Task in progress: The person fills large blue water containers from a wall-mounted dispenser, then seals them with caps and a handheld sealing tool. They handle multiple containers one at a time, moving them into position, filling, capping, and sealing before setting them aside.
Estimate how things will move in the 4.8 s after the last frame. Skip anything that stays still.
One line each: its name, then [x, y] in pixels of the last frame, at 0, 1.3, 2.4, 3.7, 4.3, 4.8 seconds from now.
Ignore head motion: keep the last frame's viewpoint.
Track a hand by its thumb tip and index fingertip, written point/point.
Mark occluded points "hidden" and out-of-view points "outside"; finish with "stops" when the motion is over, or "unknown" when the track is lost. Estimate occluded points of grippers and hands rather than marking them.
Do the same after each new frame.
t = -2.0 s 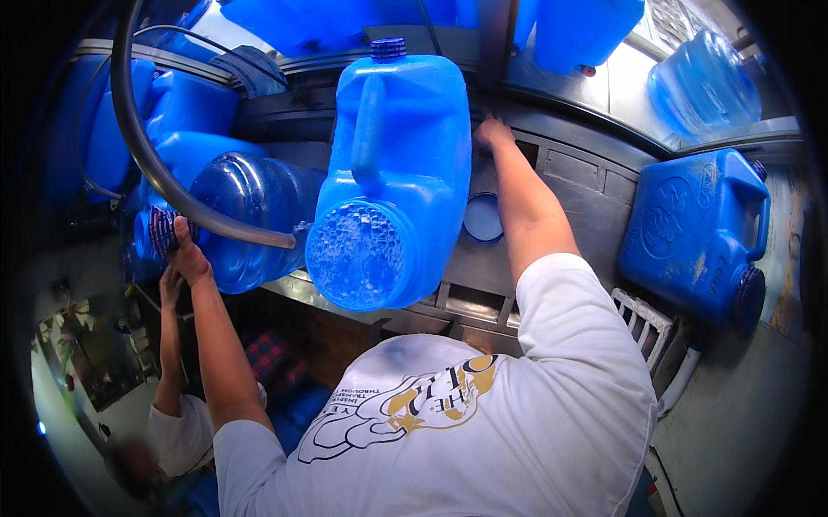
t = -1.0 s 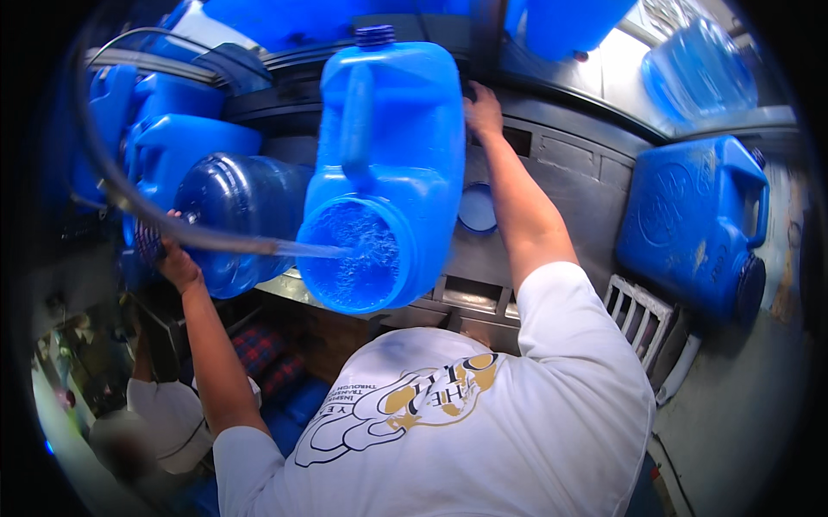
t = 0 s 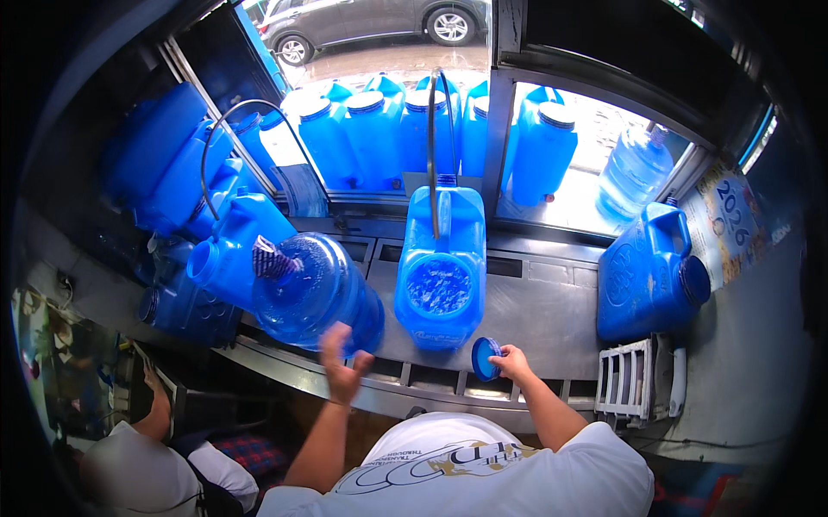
wide blue screw cap: [485, 359] [395, 406] [550, 363] [432, 281] [447, 280] [444, 281]
white plastic inner lid: [483, 359] [380, 361] [443, 278] hidden hidden hidden
left hand: [372, 358]/[344, 328] [375, 355]/[391, 344] [465, 302]/[459, 255] [444, 331]/[412, 256] [432, 318]/[409, 247] [428, 310]/[410, 257]
right hand: [488, 358]/[497, 353] [397, 420]/[395, 362] [547, 375]/[551, 334] [414, 312]/[419, 257] [437, 270]/[462, 246] [447, 276]/[455, 258]

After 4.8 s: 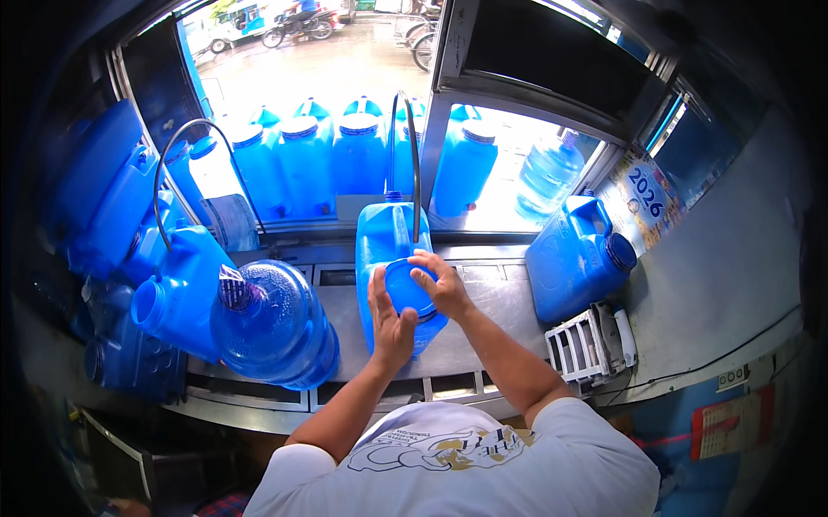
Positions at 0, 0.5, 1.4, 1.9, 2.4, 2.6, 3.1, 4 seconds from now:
white heat gun with blue nozzle: [625, 336] [625, 336] [625, 336] [625, 336] [625, 336] [625, 336] [622, 327] [605, 338]
left hand: [411, 313]/[377, 270] [387, 257]/[365, 224] [435, 324]/[416, 261] [429, 322]/[425, 261] [412, 321]/[402, 273] [252, 298]/[214, 290] [230, 304]/[218, 292] [260, 296]/[214, 255]
right hand: [415, 282]/[416, 266] [415, 270]/[412, 260] [421, 267]/[414, 256] [425, 291]/[429, 259] [511, 317]/[515, 316] [628, 322]/[642, 309] [626, 346]/[634, 332] [612, 357]/[605, 347]

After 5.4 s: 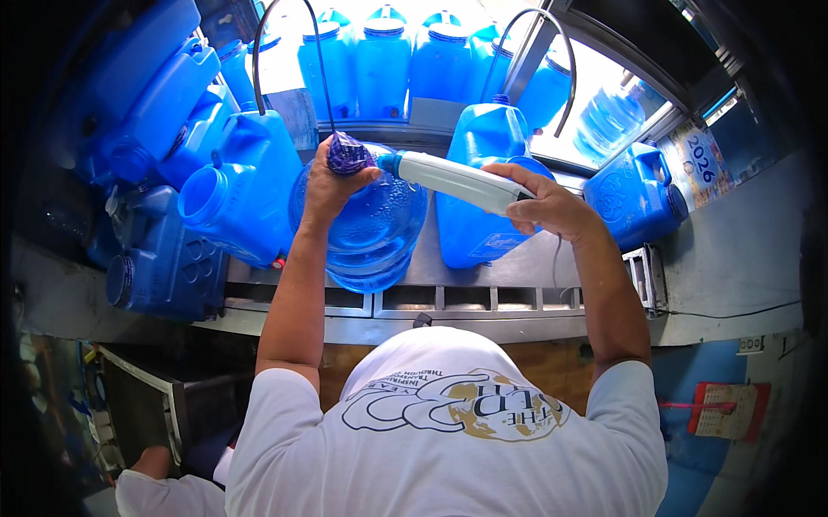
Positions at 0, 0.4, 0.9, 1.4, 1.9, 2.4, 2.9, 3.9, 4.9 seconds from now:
white heat gun with blue nozzle: [459, 182] [454, 180] [447, 173] [427, 177] [387, 203] [423, 242] [437, 200] [449, 199] [411, 234]
left hand: [382, 173]/[341, 137] [384, 175]/[342, 134] [381, 178]/[352, 134] [379, 180]/[357, 142] [383, 172]/[354, 147] [382, 164]/[341, 142] [375, 160]/[333, 146] [332, 195]/[313, 159] [339, 196]/[322, 157]
right hand: [506, 210]/[485, 172] [509, 208]/[482, 167] [510, 200]/[483, 159] [519, 216]/[490, 166] [521, 213]/[494, 164] [527, 218]/[504, 173] [512, 199]/[481, 153] [483, 240]/[468, 191] [444, 276]/[450, 233]

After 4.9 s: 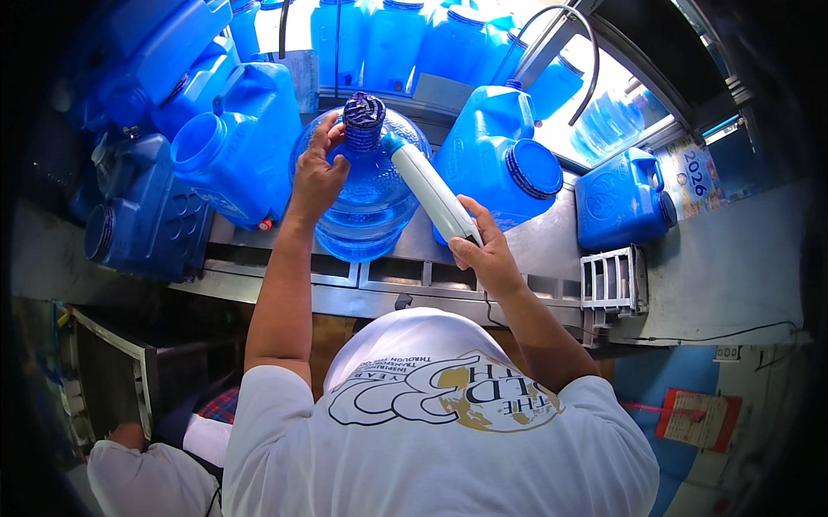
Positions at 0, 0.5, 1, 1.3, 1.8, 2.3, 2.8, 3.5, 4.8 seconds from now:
round translucent blue water jug: [364, 185] [364, 185] [364, 185] [364, 185] [364, 185] [366, 185] [372, 177] [380, 167] [380, 167]
white heat gun with blue nozzle: [433, 191] [415, 195] [398, 198] [395, 210] [413, 198] [440, 172] [455, 156] [445, 179] [447, 166]
left hand: [347, 153]/[334, 112] [343, 155]/[329, 113] [338, 160]/[329, 127] [337, 160]/[328, 126] [348, 169]/[337, 132] [381, 145]/[340, 114] [378, 148]/[358, 123] [300, 119]/[310, 100] [304, 107]/[340, 93]
right hand: [450, 244]/[456, 203] [430, 264]/[444, 207] [411, 268]/[432, 208] [404, 270]/[424, 215] [425, 272]/[441, 215] [464, 236]/[468, 182] [493, 203]/[479, 155] [484, 212]/[465, 173] [490, 195]/[468, 165]

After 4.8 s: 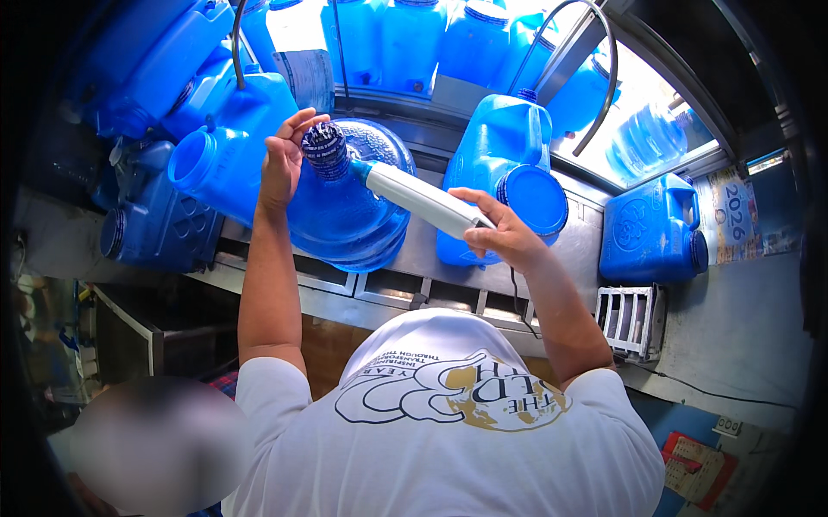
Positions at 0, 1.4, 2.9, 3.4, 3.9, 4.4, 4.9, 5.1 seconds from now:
white heat gun with blue nozzle: [422, 198] [427, 203] [440, 155] [428, 132] [415, 214] [407, 205] [381, 107] [402, 143]
left hand: [263, 140]/[316, 112] [349, 157]/[335, 120] [363, 156]/[327, 140] [354, 168]/[344, 129] [244, 131]/[312, 101] [248, 133]/[313, 105] [271, 125]/[324, 110] [273, 126]/[314, 113]
right hand: [465, 236]/[450, 195] [467, 243]/[454, 197] [493, 191]/[464, 128] [485, 152]/[457, 98] [454, 253]/[446, 207] [476, 239]/[461, 170] [434, 99]/[429, 58] [475, 158]/[465, 105]

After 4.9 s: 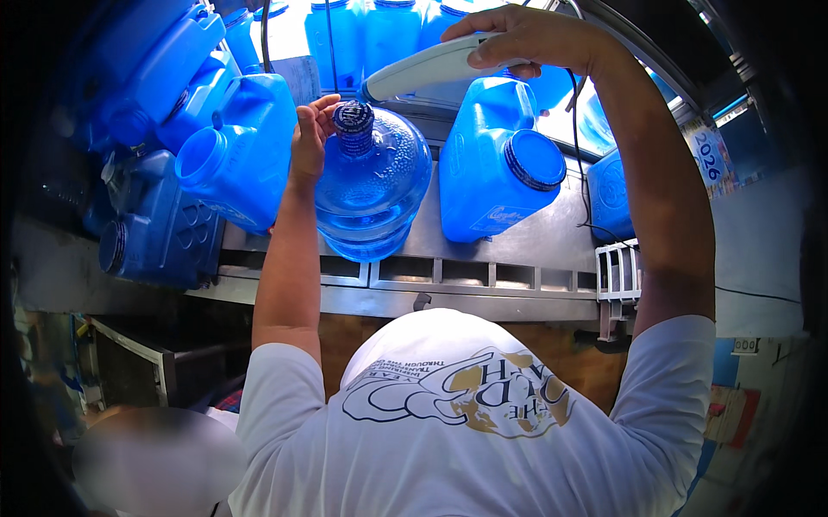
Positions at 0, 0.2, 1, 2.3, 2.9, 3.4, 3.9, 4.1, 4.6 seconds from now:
white heat gun with blue nozzle: [433, 66] [449, 96] [471, 171] [656, 261] [664, 263] stops
left hand: [295, 107]/[336, 97] [296, 109]/[325, 102] [303, 109]/[324, 106] [323, 161]/[303, 159] [285, 151]/[284, 144] [295, 149]/[317, 139] [307, 156]/[325, 148] [301, 153]/[318, 146] [297, 132]/[314, 125]
right hand: [465, 65]/[448, 39] [499, 111]/[479, 75] [492, 216]/[492, 169] [650, 273]/[656, 274] [612, 219]/[616, 210] [513, 105]/[523, 99] [516, 118]/[526, 99] [529, 124]/[529, 112] [498, 260]/[495, 252]

